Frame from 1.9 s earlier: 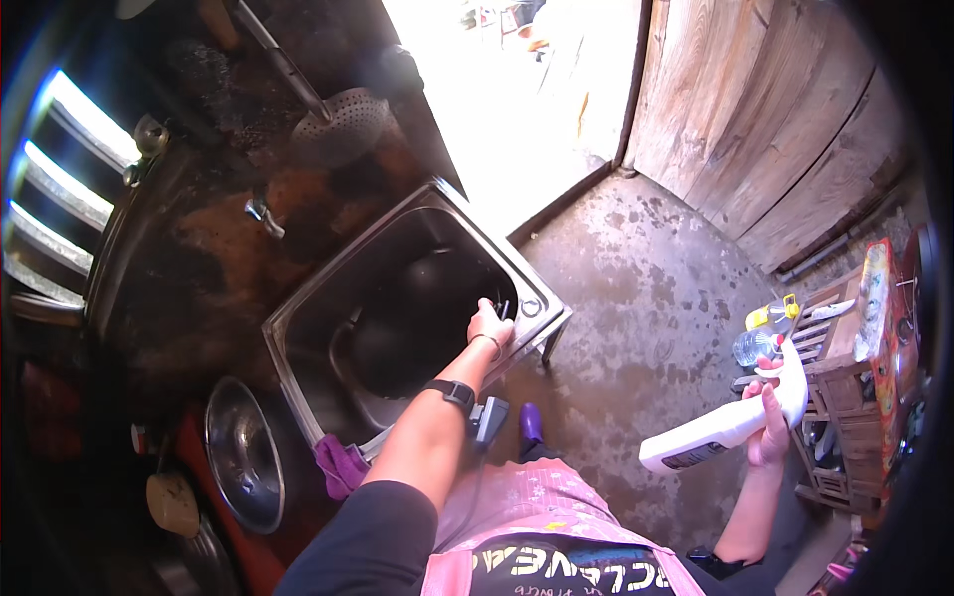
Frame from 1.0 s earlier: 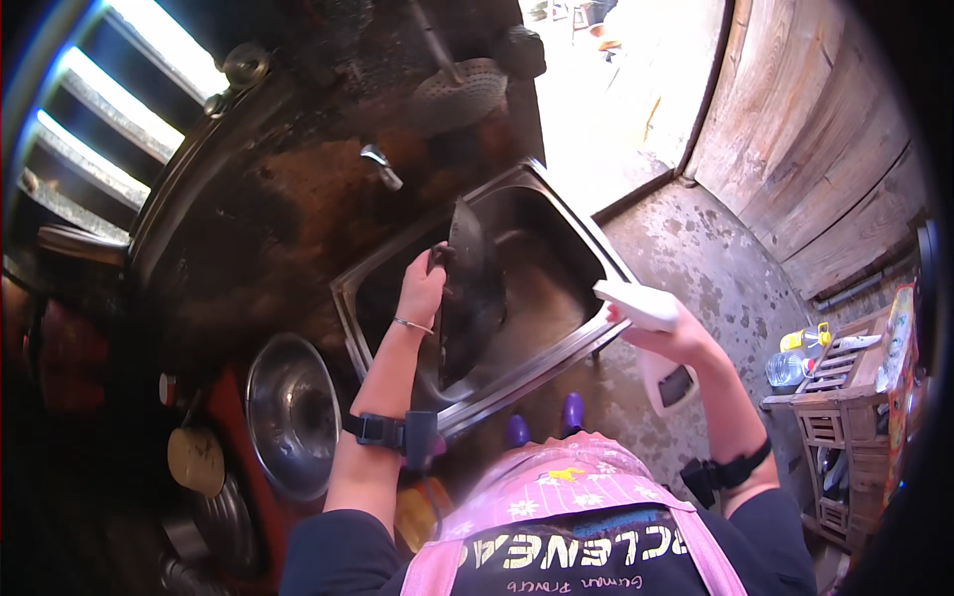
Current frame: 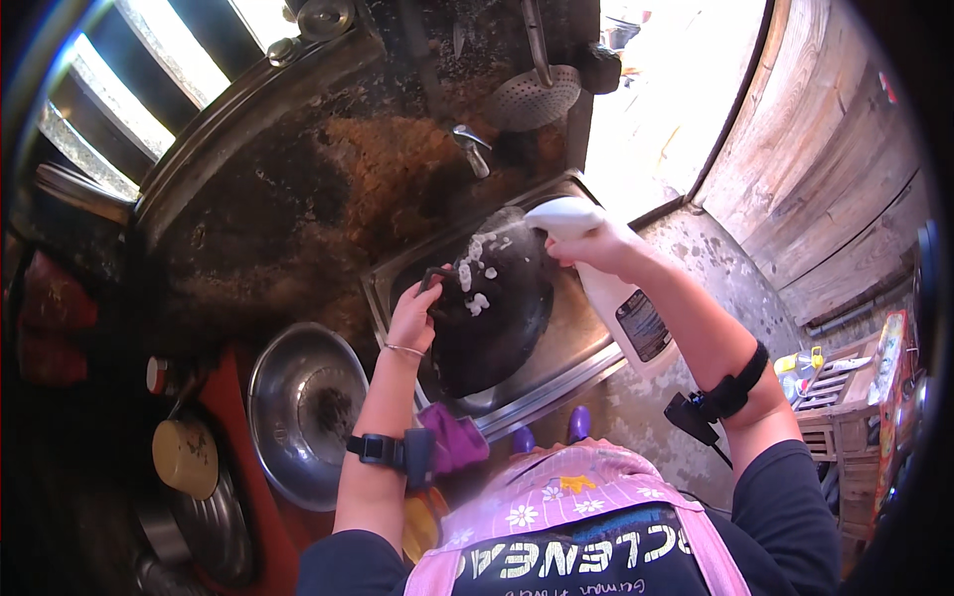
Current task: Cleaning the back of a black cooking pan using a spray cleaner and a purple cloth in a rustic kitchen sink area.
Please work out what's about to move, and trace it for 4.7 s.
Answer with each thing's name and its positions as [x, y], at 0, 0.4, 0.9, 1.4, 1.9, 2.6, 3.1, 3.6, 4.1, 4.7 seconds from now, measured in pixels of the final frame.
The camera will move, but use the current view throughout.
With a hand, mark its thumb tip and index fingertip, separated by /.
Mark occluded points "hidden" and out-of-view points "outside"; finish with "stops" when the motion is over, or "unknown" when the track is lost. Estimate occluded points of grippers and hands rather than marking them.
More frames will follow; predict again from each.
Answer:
black wok pan: [492, 310] [495, 300] [512, 297] [509, 301] [505, 304] [499, 309] [497, 304] [502, 316] [539, 298] [547, 301]
white spray bottle: [613, 294] [624, 298] [612, 320] [597, 373] [595, 371] [595, 324] [607, 322] [637, 306] [669, 297] [662, 290]
left hand: [439, 286]/[449, 269] [448, 264]/[462, 261] [454, 237]/[468, 235] [448, 241]/[468, 243] [443, 241]/[458, 244] [449, 237]/[450, 244] [449, 231]/[448, 250] [439, 265]/[445, 282] [462, 256]/[467, 277] [474, 269]/[478, 284]
right hand: [554, 254]/[550, 239] [570, 252]/[564, 237] [556, 296]/[551, 284] [558, 372]/[552, 352] [551, 364]/[551, 346] [537, 298]/[539, 281] [555, 301]/[552, 285] [590, 267]/[587, 253] [630, 253]/[621, 226] [621, 263]/[608, 232]

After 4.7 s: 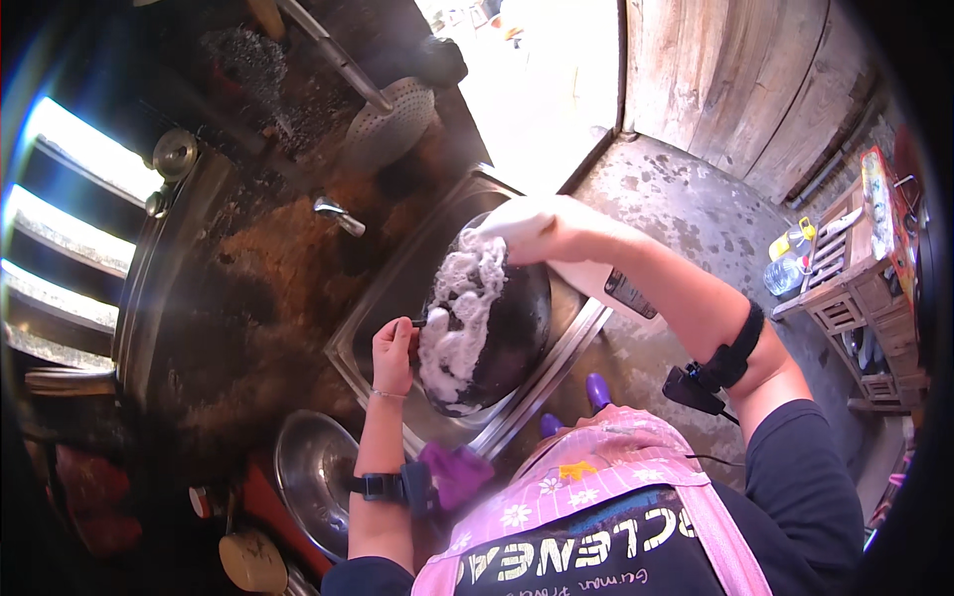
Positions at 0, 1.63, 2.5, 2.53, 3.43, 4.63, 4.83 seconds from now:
black wok pan: [483, 317] [468, 313] [466, 312] [467, 312] [463, 314] [467, 301] [470, 299]
white spray bottle: [581, 268] [576, 254] [590, 266] [594, 267] [588, 272] [596, 306] [598, 307]
left hand: [400, 319]/[412, 329] [380, 320]/[388, 322] [375, 323]/[382, 326] [374, 324]/[381, 327] [364, 332]/[373, 338] [376, 273]/[387, 282] [381, 267]/[391, 277]
right hand: [523, 262]/[501, 234] [523, 235]/[510, 218] [531, 240]/[516, 218] [535, 238]/[521, 217] [541, 242]/[528, 225] [544, 296]/[528, 272] [541, 290]/[529, 264]

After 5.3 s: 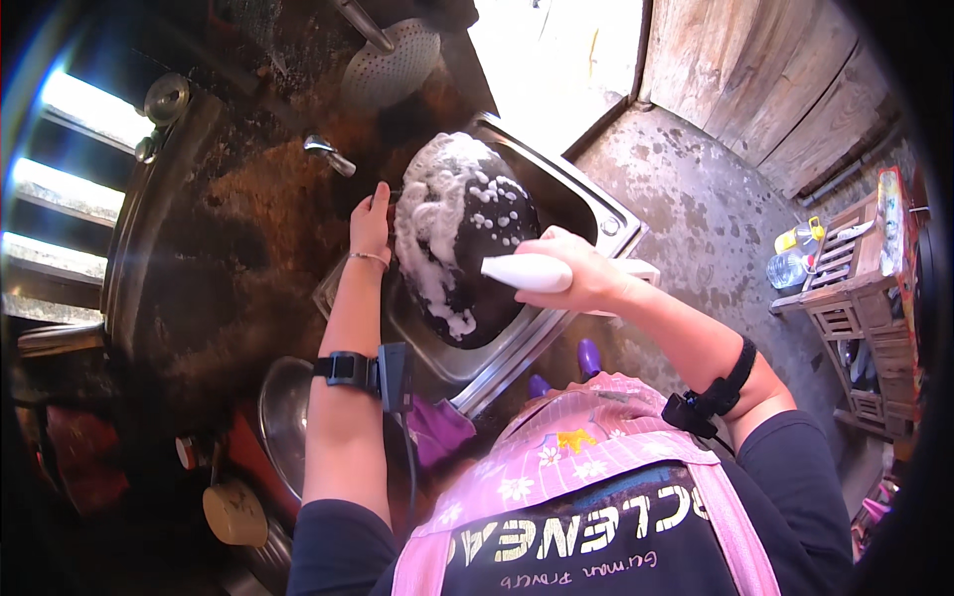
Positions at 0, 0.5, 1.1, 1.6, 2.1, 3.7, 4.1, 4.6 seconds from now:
black wok pan: [465, 238] [470, 239] [471, 239] [468, 239] [469, 240] [446, 265] [438, 272] [435, 273]
white spray bottle: [584, 283] [591, 323] [586, 325] [557, 305] [565, 314] [623, 321] [629, 316] [619, 335]
left hand: [384, 183]/[392, 197] [386, 171]/[396, 191] [386, 172]/[395, 192] [384, 174]/[394, 196] [385, 175]/[395, 194] [344, 237]/[359, 245] [331, 256]/[350, 259] [323, 262]/[344, 265]
right hand: [529, 295]/[525, 266] [551, 353]/[535, 332] [544, 354]/[525, 335] [511, 329]/[496, 304] [513, 340]/[503, 320] [569, 334]/[565, 316] [573, 307]/[569, 290] [574, 314]/[563, 296]

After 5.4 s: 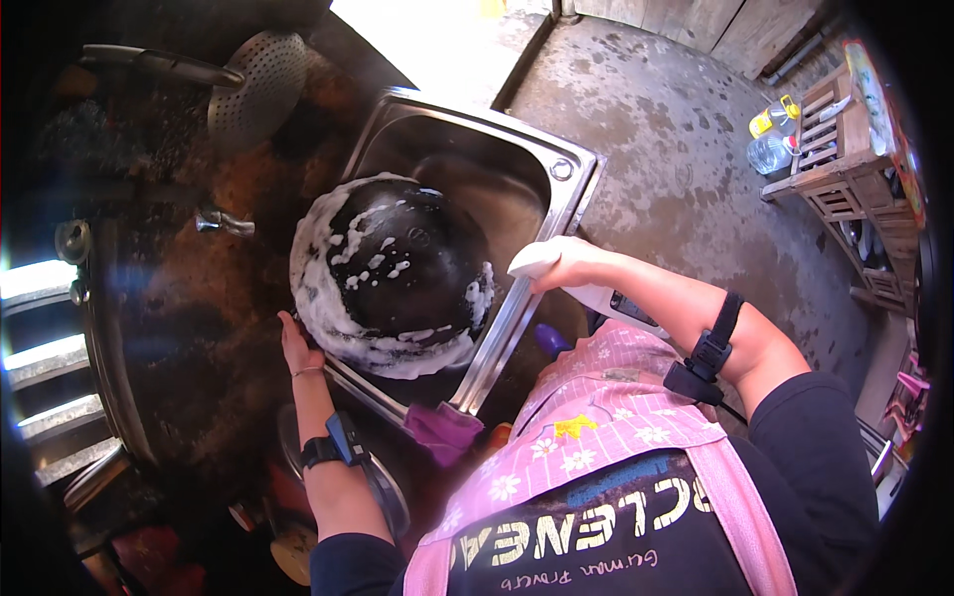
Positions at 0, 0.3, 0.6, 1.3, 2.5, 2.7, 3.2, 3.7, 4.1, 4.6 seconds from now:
white spray bottle: [593, 294] [583, 313] [578, 315] [583, 298] [581, 279] [579, 276] [579, 265] [568, 267] stops
right hand: [539, 290]/[522, 270] [535, 322]/[517, 303] [526, 332]/[511, 311] [523, 338]/[516, 324] [508, 230]/[511, 228] [503, 234]/[500, 225] [514, 261]/[507, 242] [510, 266]/[498, 241] [514, 267]/[506, 242] [499, 262]/[488, 239]

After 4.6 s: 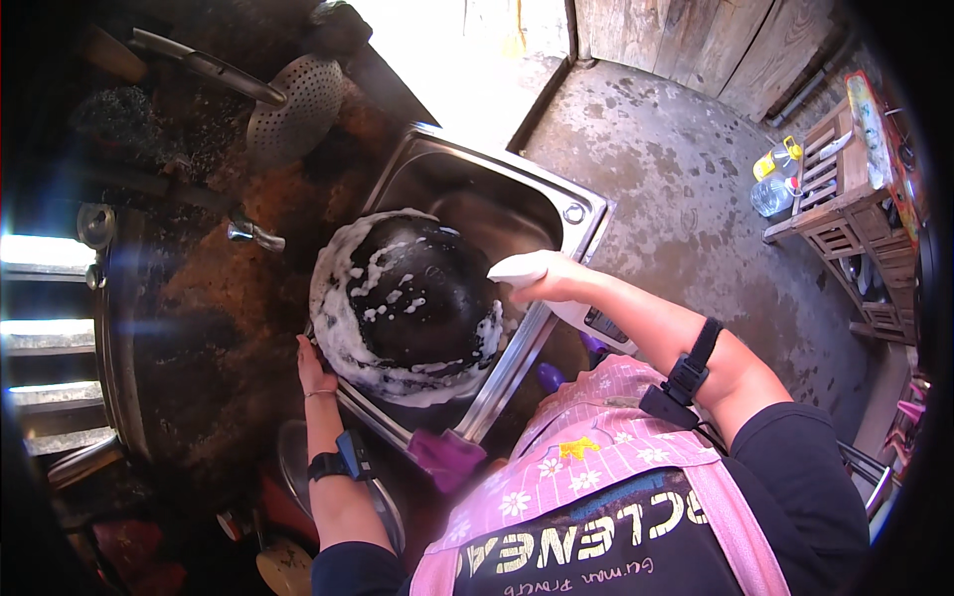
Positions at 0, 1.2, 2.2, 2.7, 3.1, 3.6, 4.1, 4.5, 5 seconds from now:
white spray bottle: [574, 308] [556, 267] [569, 259] [553, 270] [545, 254] [528, 236] [502, 226] [493, 232] [482, 234]
left hand: [298, 334]/[318, 325] [301, 339]/[321, 327] [305, 335]/[323, 327] [306, 335]/[323, 328] [308, 336]/[325, 329] [311, 338]/[327, 330] [314, 338]/[330, 329] stops
right hand: [512, 300]/[502, 278] [496, 269]/[483, 250] [503, 253]/[492, 229] [481, 246]/[479, 231] [473, 239]/[473, 225] [457, 231]/[460, 218] [438, 229]/[450, 215] [436, 241]/[449, 228] [421, 238]/[432, 224]

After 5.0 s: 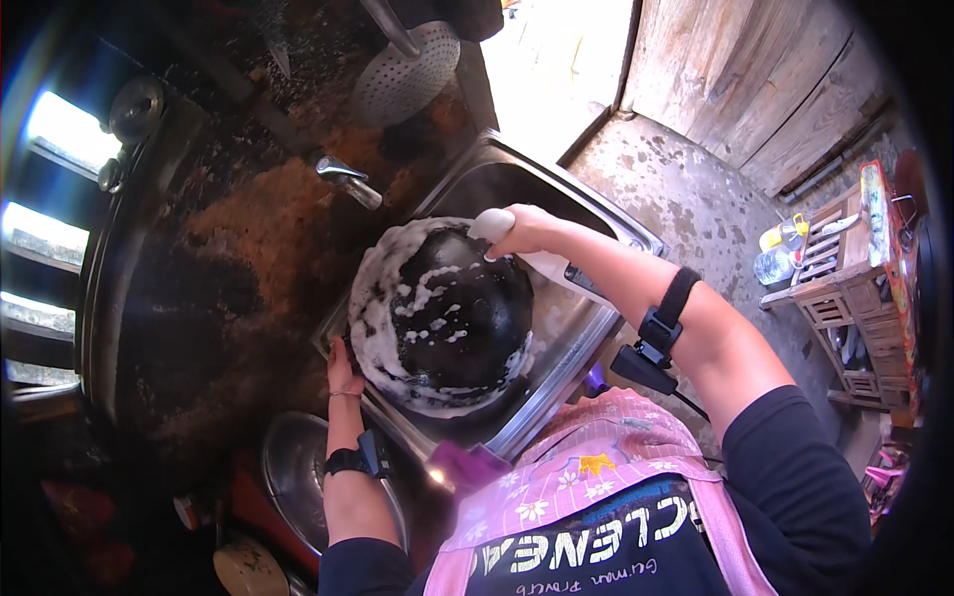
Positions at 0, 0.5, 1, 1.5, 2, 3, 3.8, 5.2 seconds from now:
white spray bottle: [550, 261] [553, 261] [572, 269] [571, 276] [592, 306] [592, 325] [588, 327] [603, 330]
right hand: [489, 253]/[499, 241] [501, 252]/[516, 244] [512, 254]/[521, 246] [513, 250]/[531, 244] [537, 296]/[540, 286] [547, 322]/[548, 305] [531, 342]/[529, 322] [548, 335]/[547, 308]

